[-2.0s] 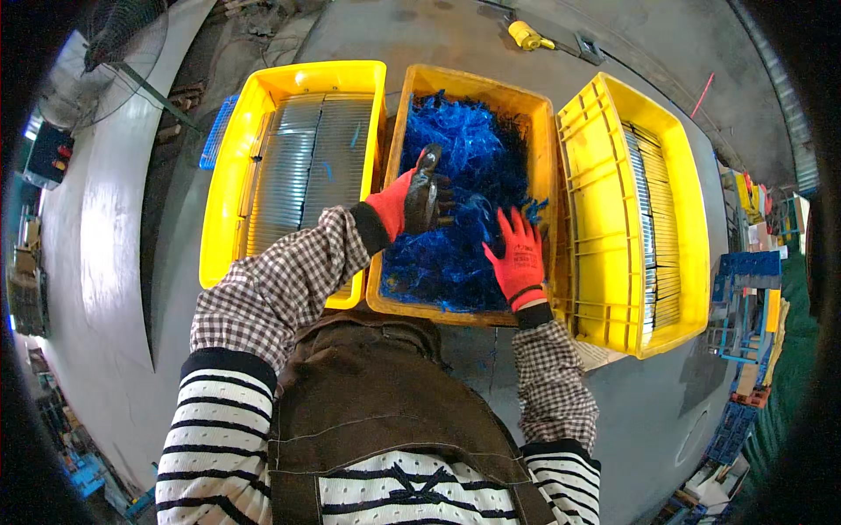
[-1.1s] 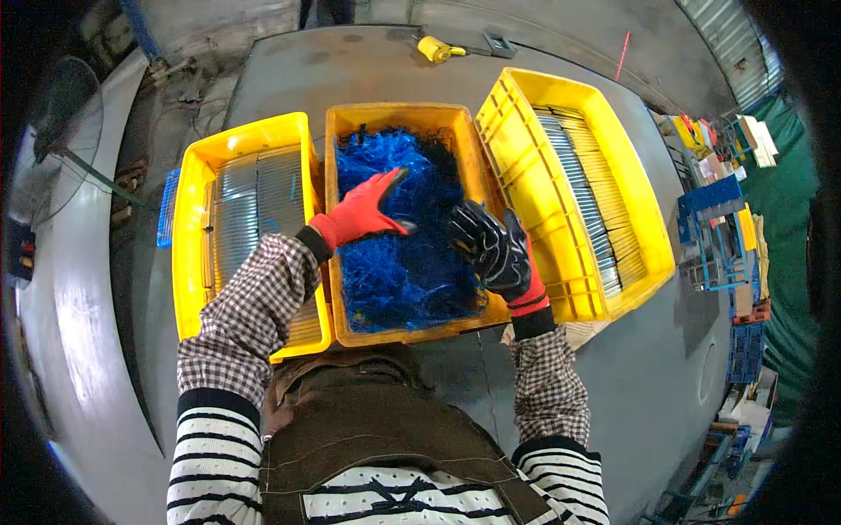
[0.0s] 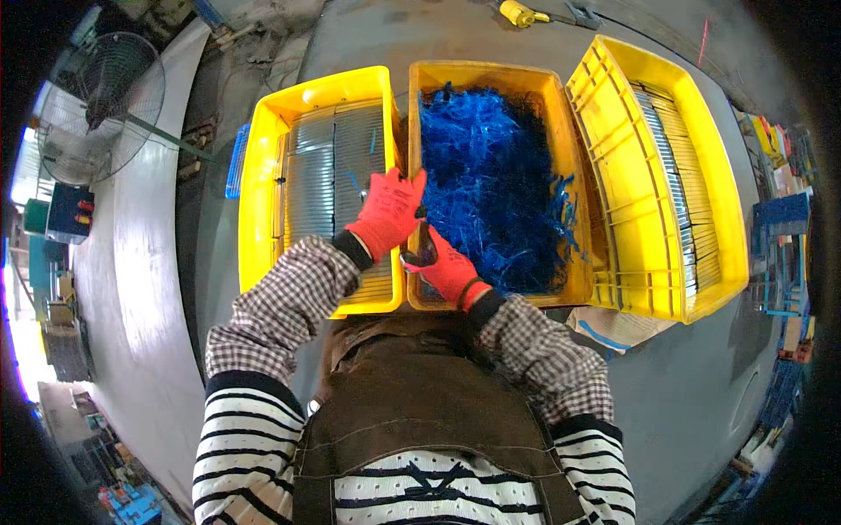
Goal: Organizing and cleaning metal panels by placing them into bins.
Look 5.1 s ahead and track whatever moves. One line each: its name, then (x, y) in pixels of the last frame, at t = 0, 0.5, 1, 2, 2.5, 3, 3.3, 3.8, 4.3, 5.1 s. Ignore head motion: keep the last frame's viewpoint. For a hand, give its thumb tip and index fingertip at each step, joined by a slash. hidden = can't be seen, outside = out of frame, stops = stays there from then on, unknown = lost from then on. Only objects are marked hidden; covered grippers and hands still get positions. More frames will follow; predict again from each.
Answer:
left hand: (417, 215)/(418, 175) (439, 287)/(457, 274) (470, 245)/(464, 212) (513, 259)/(537, 198) (450, 236)/(482, 165) (443, 187)/(468, 160) (427, 186)/(451, 130) (308, 212)/(308, 180) (287, 222)/(326, 217) (328, 125)/(321, 111)
right hand: (409, 260)/(421, 230) (483, 296)/(483, 281) (497, 255)/(508, 227) (601, 211)/(554, 197) (495, 227)/(491, 204) (553, 249)/(549, 205) (556, 312)/(569, 282) (524, 349)/(515, 306) (332, 269)/(352, 235) (464, 195)/(469, 163)

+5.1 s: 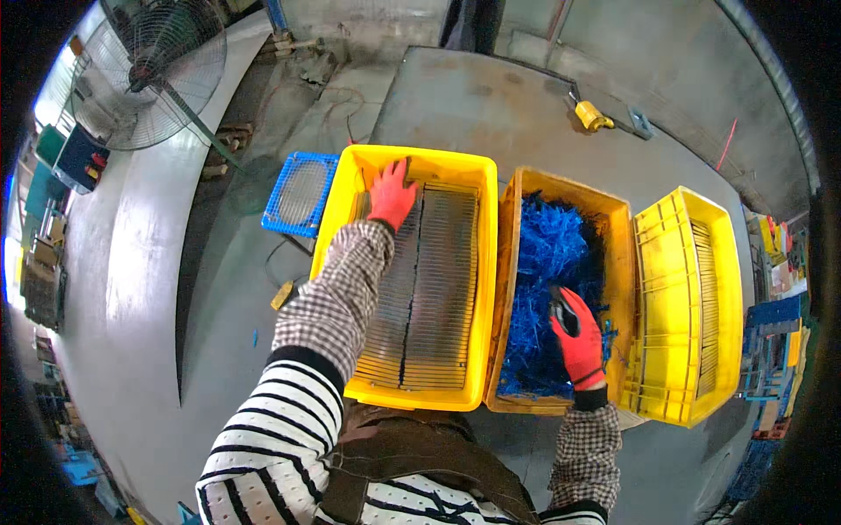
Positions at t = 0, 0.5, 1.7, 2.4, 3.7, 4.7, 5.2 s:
left hand: (421, 198)/(417, 180) (375, 227)/(371, 205) (317, 229)/(294, 201) (348, 262)/(326, 234) (382, 193)/(386, 194) (387, 218)/(401, 185) (389, 216)/(402, 180)
right hand: (556, 319)/(567, 292) (622, 337)/(616, 299) (403, 229)/(411, 195) (362, 210)/(370, 200) (400, 200)/(409, 180) (404, 215)/(408, 179) (409, 175)/(419, 178)

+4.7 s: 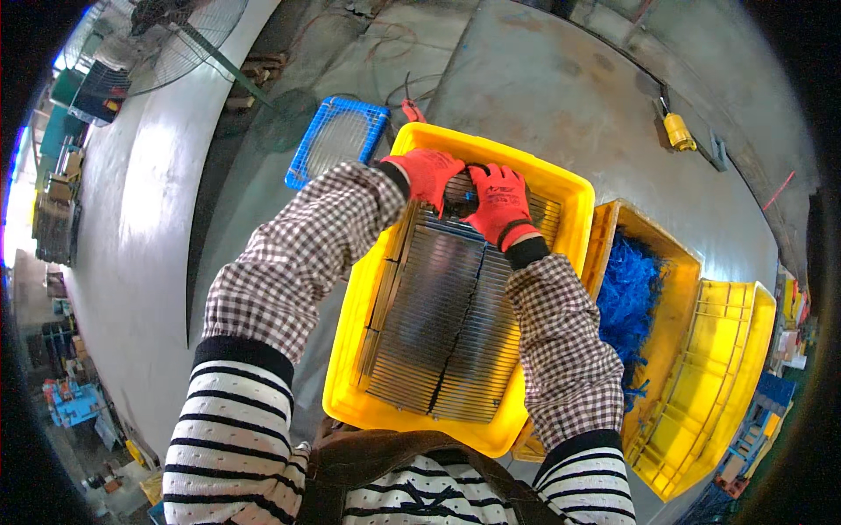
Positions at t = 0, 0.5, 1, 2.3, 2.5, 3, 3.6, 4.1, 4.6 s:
left hand: (438, 214)/(460, 173) (441, 211)/(463, 167) (440, 233)/(465, 164) (435, 235)/(470, 169) (438, 232)/(471, 167) (457, 157)/(446, 155) (466, 167)/(465, 163) (465, 169)/(465, 163) (455, 173)/(440, 148)
right hand: (461, 216)/(472, 170) (474, 164)/(483, 165) (474, 190)/(486, 172) (481, 255)/(499, 183) (485, 255)/(490, 180) (482, 257)/(488, 180) (484, 250)/(487, 171) (484, 249)/(486, 172) (486, 254)/(481, 186)

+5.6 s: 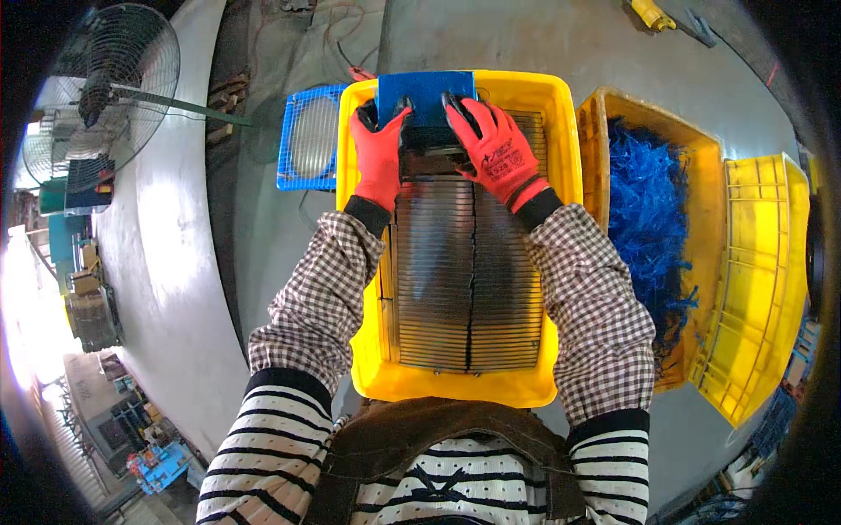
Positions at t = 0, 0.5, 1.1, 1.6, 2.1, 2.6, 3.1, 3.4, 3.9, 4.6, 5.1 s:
stack of metal panels with blue film: (427, 121) (436, 115) (470, 201) (486, 235) (488, 234) (480, 238) (470, 245) (468, 246) (475, 237) stops
metal panel with blue film: hidden hidden (425, 151) (425, 151) (425, 151) (425, 151) (441, 127) (460, 182) (467, 196) (479, 198) hidden
left hand: (398, 106)/(379, 92) (413, 107)/(416, 96) (436, 190)/(458, 172) (454, 215)/(441, 169) (453, 205)/(460, 175) (463, 214)/(460, 181) (404, 153)/(413, 118) (417, 208)/(432, 168) (444, 201)/(445, 170) (466, 201)/(471, 180) (433, 172)/(429, 150)
right hand: (461, 165)/(445, 104) (454, 165)/(474, 97) (510, 260)/(484, 199) (501, 273)/(503, 201) (531, 225)/(531, 194) (489, 274)/(490, 210) (486, 271)/(484, 212) (481, 268)/(506, 201) (489, 272)/(496, 207) (491, 269)/(512, 200) (491, 276)/(510, 203)

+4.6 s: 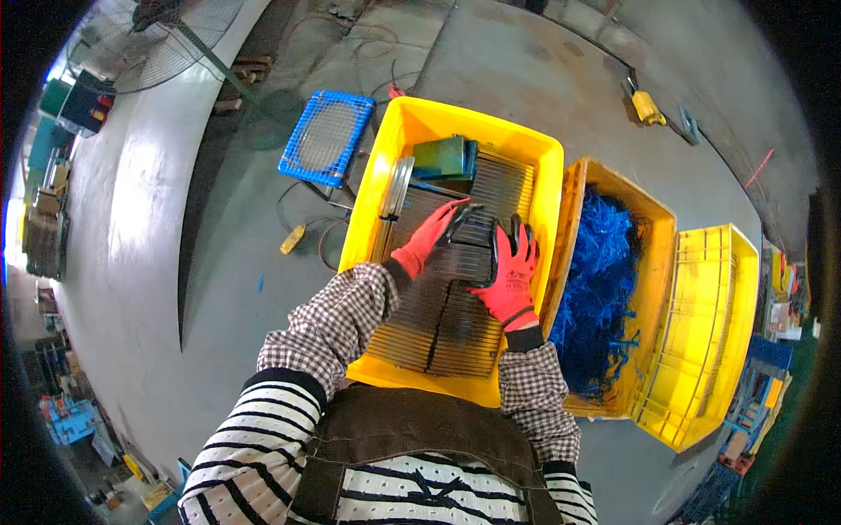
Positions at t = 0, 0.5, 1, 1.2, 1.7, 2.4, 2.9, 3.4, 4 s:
left hand: (461, 219)/(468, 204) (435, 192)/(435, 174) (423, 198)/(425, 185) (425, 193)/(425, 179) (430, 193)/(429, 178) (438, 193)/(430, 180) (445, 189)/(447, 175) (416, 190)/(423, 173) (429, 178)/(439, 168)

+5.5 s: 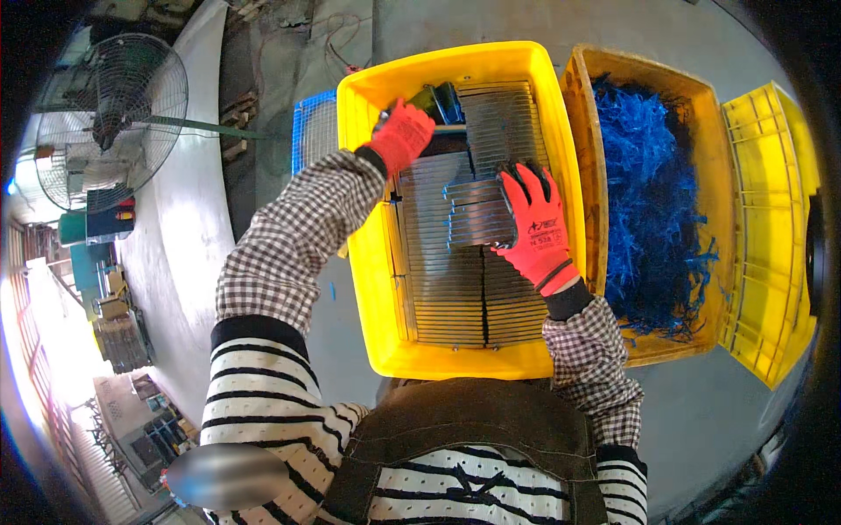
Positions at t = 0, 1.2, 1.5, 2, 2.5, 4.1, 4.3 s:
stack of metal panels with blue film: (478, 214) (486, 209) (485, 209) (482, 209) (479, 209) (515, 195) (509, 198)
metal panel with blue film: (442, 131) (476, 169) (477, 172) hidden hidden hidden hidden
metal panel with blue film: hidden hidden hidden (441, 151) (458, 168) hidden hidden
left hand: (413, 136)/(417, 130) (453, 176)/(462, 150) (445, 150)/(432, 128) (450, 160)/(439, 142) (443, 170)/(433, 157) (497, 216)/(466, 151) (495, 237)/(494, 155)
right hand: (497, 243)/(503, 173) (500, 240)/(517, 164) (499, 243)/(522, 166) unknown

